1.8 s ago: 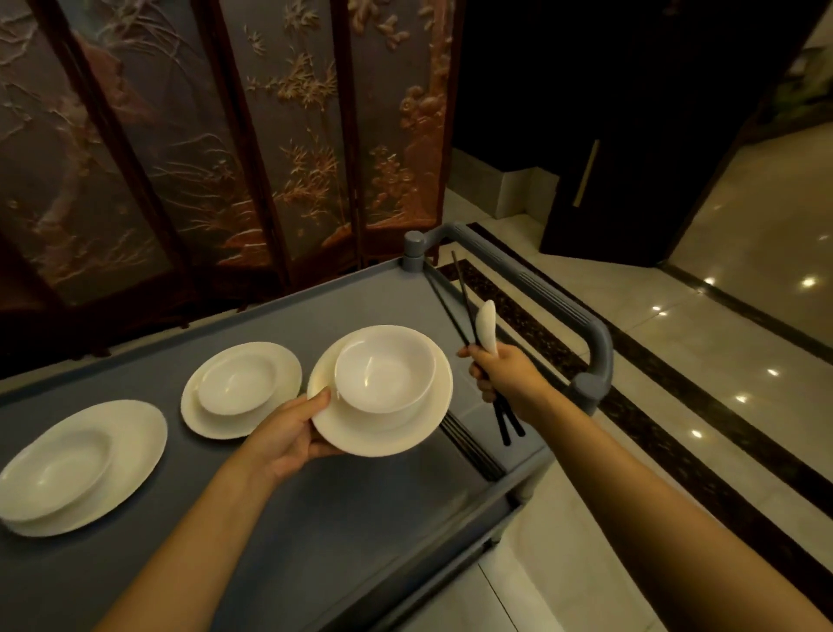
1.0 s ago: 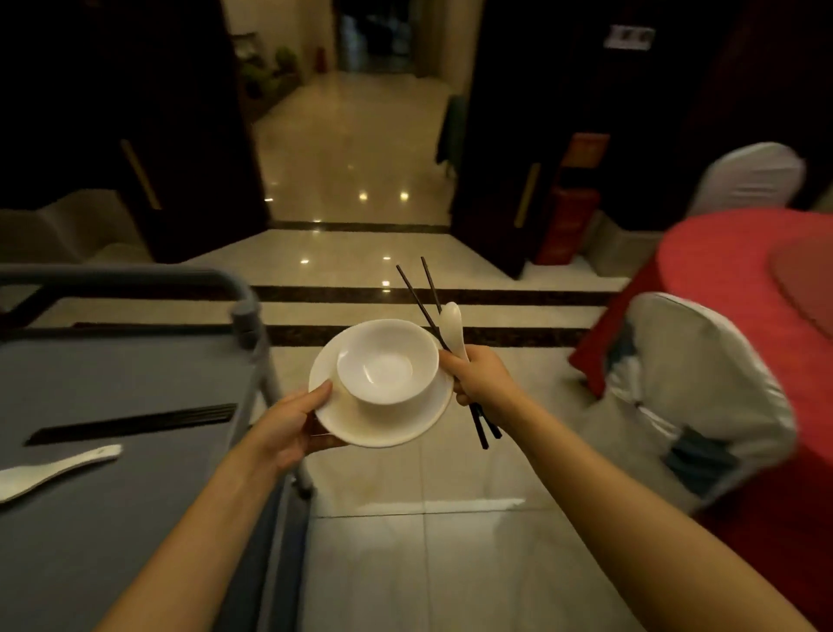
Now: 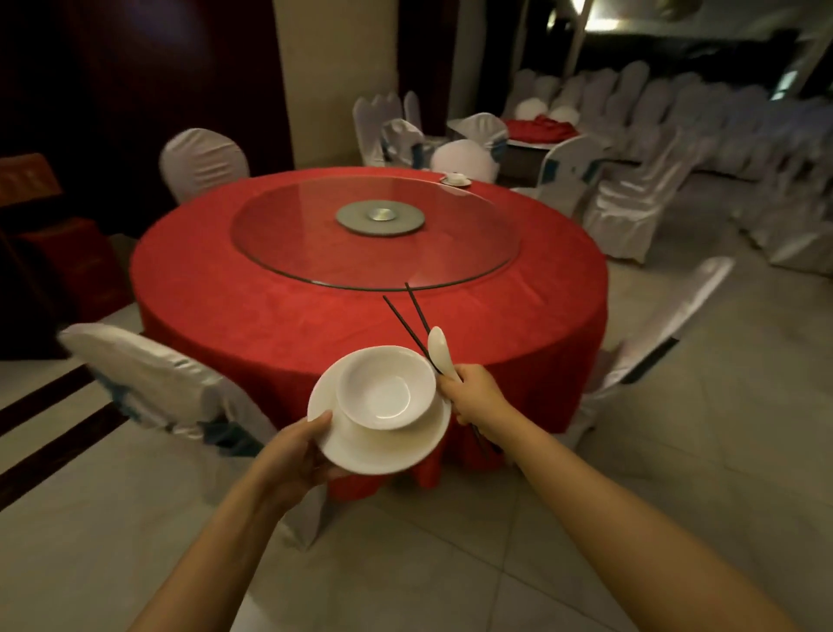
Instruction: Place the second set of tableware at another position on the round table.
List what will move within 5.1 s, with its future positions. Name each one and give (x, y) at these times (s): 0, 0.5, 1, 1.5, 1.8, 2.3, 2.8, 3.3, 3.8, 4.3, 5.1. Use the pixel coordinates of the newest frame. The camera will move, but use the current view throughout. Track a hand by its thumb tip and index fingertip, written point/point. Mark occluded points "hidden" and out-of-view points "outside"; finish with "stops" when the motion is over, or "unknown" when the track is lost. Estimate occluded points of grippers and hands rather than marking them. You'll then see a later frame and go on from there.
white plate with bowl: (380, 407) (514, 336) (571, 290) (587, 277) (580, 279) (566, 284) (573, 282) stops
white soup spoon: (442, 358) (563, 313) (607, 278) (605, 262) (593, 265) (571, 273) (574, 269) (599, 226) (591, 230) (594, 243) (580, 267)
pair of black chopsticks: (444, 371) (562, 326) (605, 288) (606, 269) (595, 270) (572, 277) (577, 274) (588, 230) (585, 232) (591, 251) (581, 277)
left hand: (337, 414)/(347, 415) (479, 338)/(481, 341) (541, 294)/(543, 297) (563, 289)/(558, 290) (558, 294)/(553, 297) (549, 298)/(543, 301) (550, 294)/(542, 297) (597, 256)/(596, 261) (606, 256)/(608, 258) (613, 269)/(620, 267) (607, 290)/(612, 287)
right hand: (435, 379)/(442, 395) (553, 326)/(552, 335) (597, 289)/(604, 295) (598, 272)/(608, 275) (590, 271)/(597, 280) (571, 279)/(572, 285) (575, 274)/(572, 275) (585, 233)/(588, 234) (582, 233)/(579, 240) (581, 252)/(586, 251) (571, 277)/(575, 276)

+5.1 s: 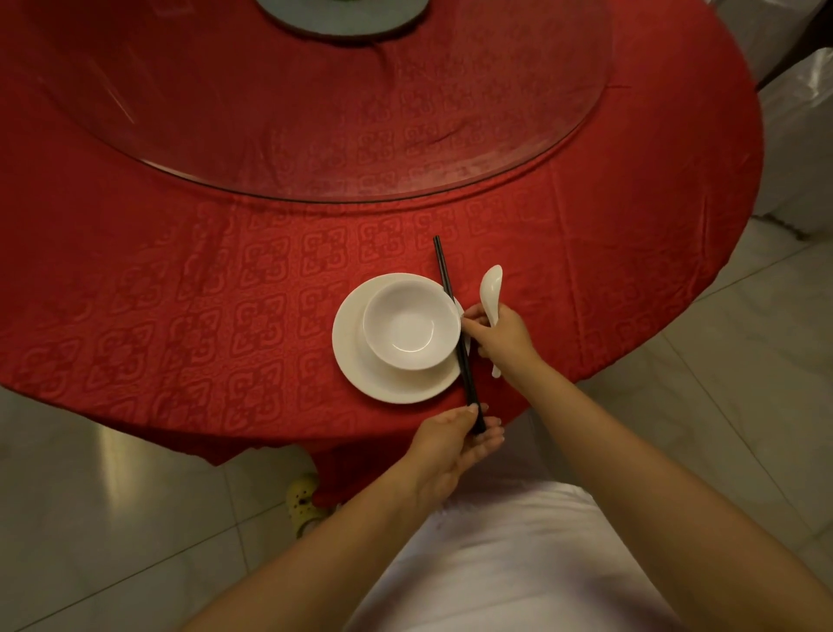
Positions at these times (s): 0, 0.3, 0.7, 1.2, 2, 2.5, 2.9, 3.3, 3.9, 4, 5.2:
white soup spoon: (492, 310) (493, 311) (493, 311) (493, 312) (452, 303) (411, 328) (408, 326) (420, 322) stops
left hand: (480, 407)/(494, 410) (481, 404)/(496, 409) (478, 402)/(494, 407) (471, 401)/(489, 410) (360, 332)/(363, 328) (353, 330)/(353, 325) (353, 328)/(352, 320) (324, 326)/(328, 323) (332, 335)/(330, 328) (333, 335)/(331, 328) (272, 335)/(279, 335)
right hand: (458, 318)/(466, 319) (457, 317)/(468, 319) (459, 316)/(469, 320) (459, 311)/(468, 323) (464, 313)/(460, 300) (432, 324)/(420, 306) (429, 322)/(421, 301) (492, 294)/(494, 297) (458, 352)/(478, 366) (459, 352)/(477, 366) (369, 325)/(383, 317)

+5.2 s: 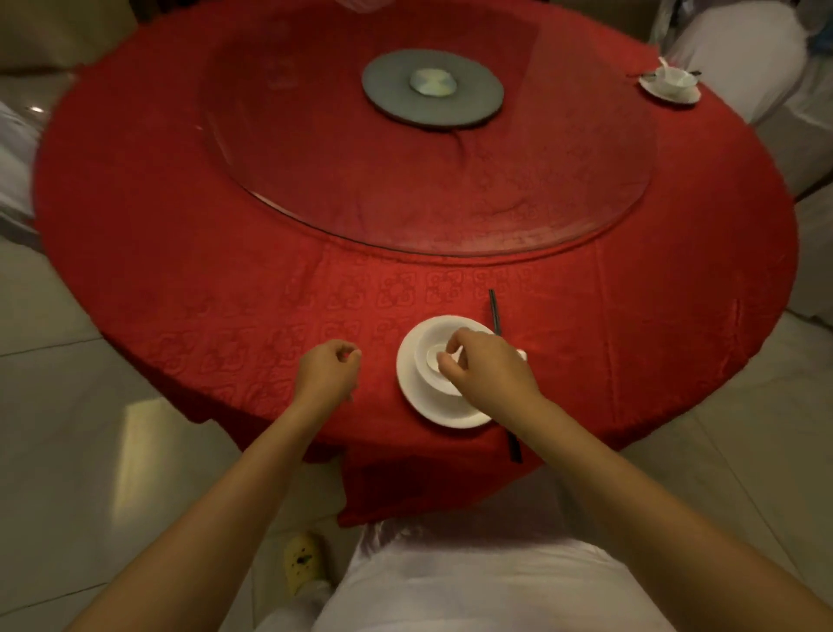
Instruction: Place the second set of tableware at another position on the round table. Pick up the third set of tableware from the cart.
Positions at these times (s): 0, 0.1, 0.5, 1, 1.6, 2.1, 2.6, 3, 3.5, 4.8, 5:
left hand: (353, 349)/(356, 350) (313, 342)/(313, 339) (50, 404)/(42, 382) outside outside outside outside outside outside outside outside
right hand: (439, 350)/(448, 346) (388, 337)/(403, 323) (109, 382)/(129, 333) outside outside outside outside outside outside outside outside

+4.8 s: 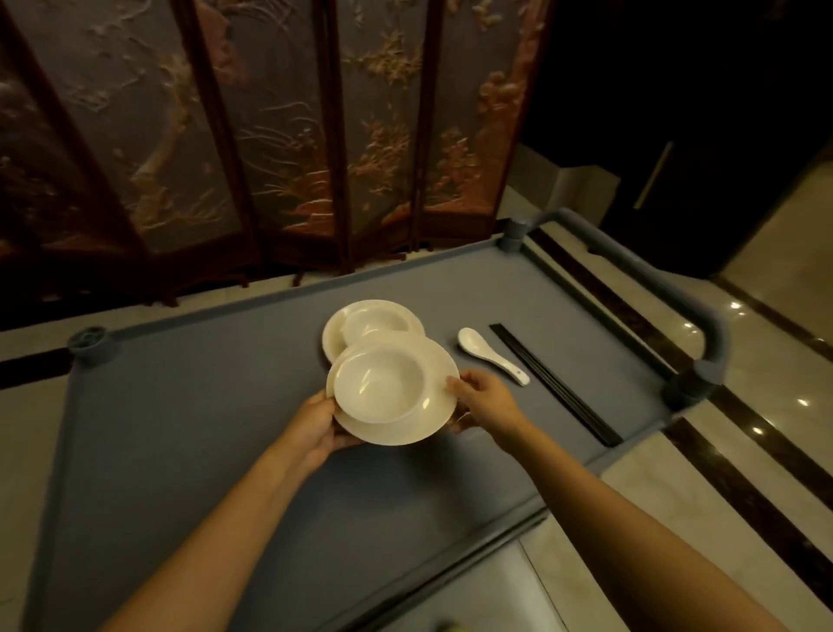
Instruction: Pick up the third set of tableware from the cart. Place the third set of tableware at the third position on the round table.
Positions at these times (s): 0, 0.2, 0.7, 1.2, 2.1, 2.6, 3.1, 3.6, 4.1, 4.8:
white plate with bowl: (392, 387) (433, 382) (443, 376) (460, 367) (473, 361) (493, 352) (673, 412) outside hidden hidden
white soup spoon: (489, 354) (486, 348) (479, 351) (536, 330) (536, 397) (563, 370) (805, 447) outside hidden hidden
pair of black chopsticks: (553, 383) (553, 383) (553, 383) (553, 383) (563, 380) (586, 362) (822, 450) outside hidden hidden
left hand: (350, 387)/(361, 374) (390, 374)/(401, 366) (405, 370)/(411, 360) (421, 359)/(428, 350) (438, 354)/(441, 343) (457, 343)/(465, 330) (625, 381)/(639, 380) outside unknown
right hand: (448, 378)/(445, 389) (507, 363)/(504, 376) (502, 358)/(508, 363) (555, 343)/(560, 343) (568, 393)/(569, 387) (595, 374)/(593, 373) (812, 464)/(775, 461) outside unknown

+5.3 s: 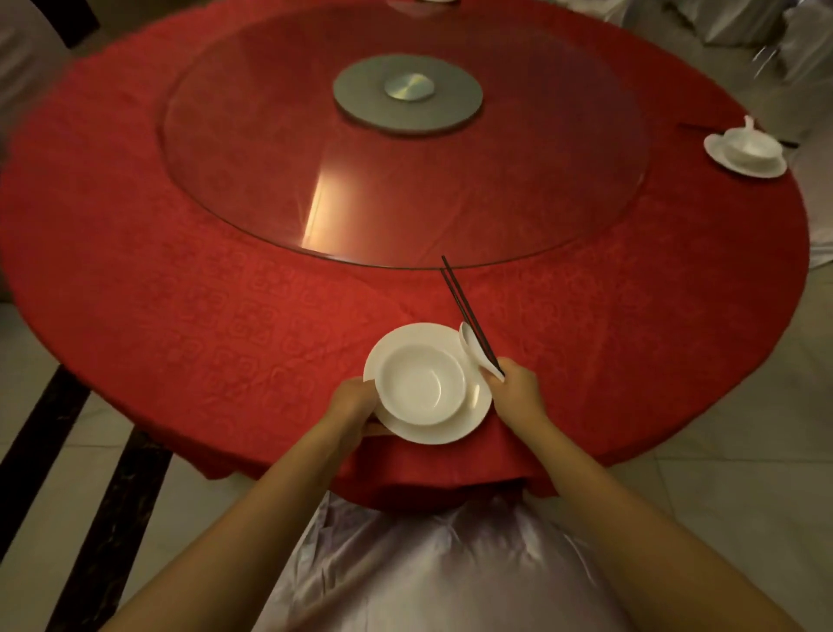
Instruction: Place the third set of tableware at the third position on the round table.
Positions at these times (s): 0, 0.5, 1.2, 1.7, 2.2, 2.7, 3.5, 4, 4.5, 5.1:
white soup spoon: (480, 353) (480, 351) (461, 347) (525, 333) (496, 327) (502, 341) (503, 342) (504, 341) (486, 331) (449, 370)
pair of black chopsticks: (489, 352) (488, 339) (469, 345) (518, 325) (497, 355) (488, 376) (487, 380) (490, 384) (480, 381) (480, 381)
left hand: (388, 397)/(397, 384) (363, 379)/(370, 365) (385, 369)/(386, 357) (485, 392)/(490, 391) (485, 422)/(497, 426) (488, 441)/(497, 449) (483, 437)/(499, 446) (478, 426)/(493, 448) (359, 367)/(360, 362) (387, 363)/(390, 348)
right hand: (481, 369)/(487, 386) (483, 360)/(490, 355) (462, 362)/(464, 375) (497, 320)/(488, 345) (484, 335)/(479, 355) (479, 362)/(486, 360) (477, 362)/(487, 363) (487, 350)/(493, 367) (493, 341)/(487, 331) (461, 373)/(448, 358)

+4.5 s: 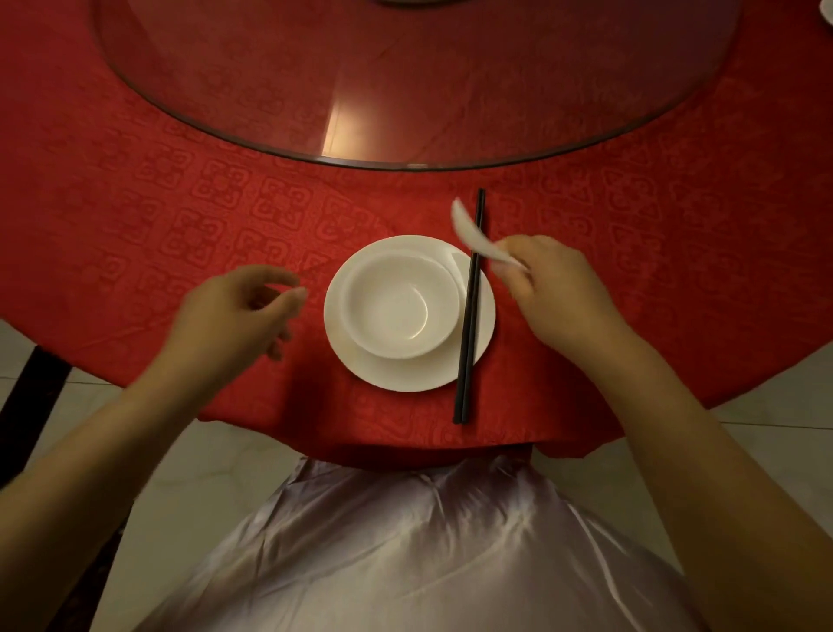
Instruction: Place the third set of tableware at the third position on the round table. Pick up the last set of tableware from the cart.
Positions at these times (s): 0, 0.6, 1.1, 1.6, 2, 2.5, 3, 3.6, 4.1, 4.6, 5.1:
white soup spoon: (484, 242) (429, 297) (421, 299) (422, 313) (422, 313) (422, 313) hidden hidden hidden hidden hidden
left hand: (302, 289)/(306, 284) (349, 287)/(357, 269) (348, 290)/(356, 272) (312, 268)/(306, 251) (138, 335)/(122, 313) outside unknown
right hand: (495, 257)/(489, 247) (447, 302)/(431, 282) (455, 298)/(428, 273) (400, 296)/(404, 239) (176, 361)/(200, 268) outside unknown

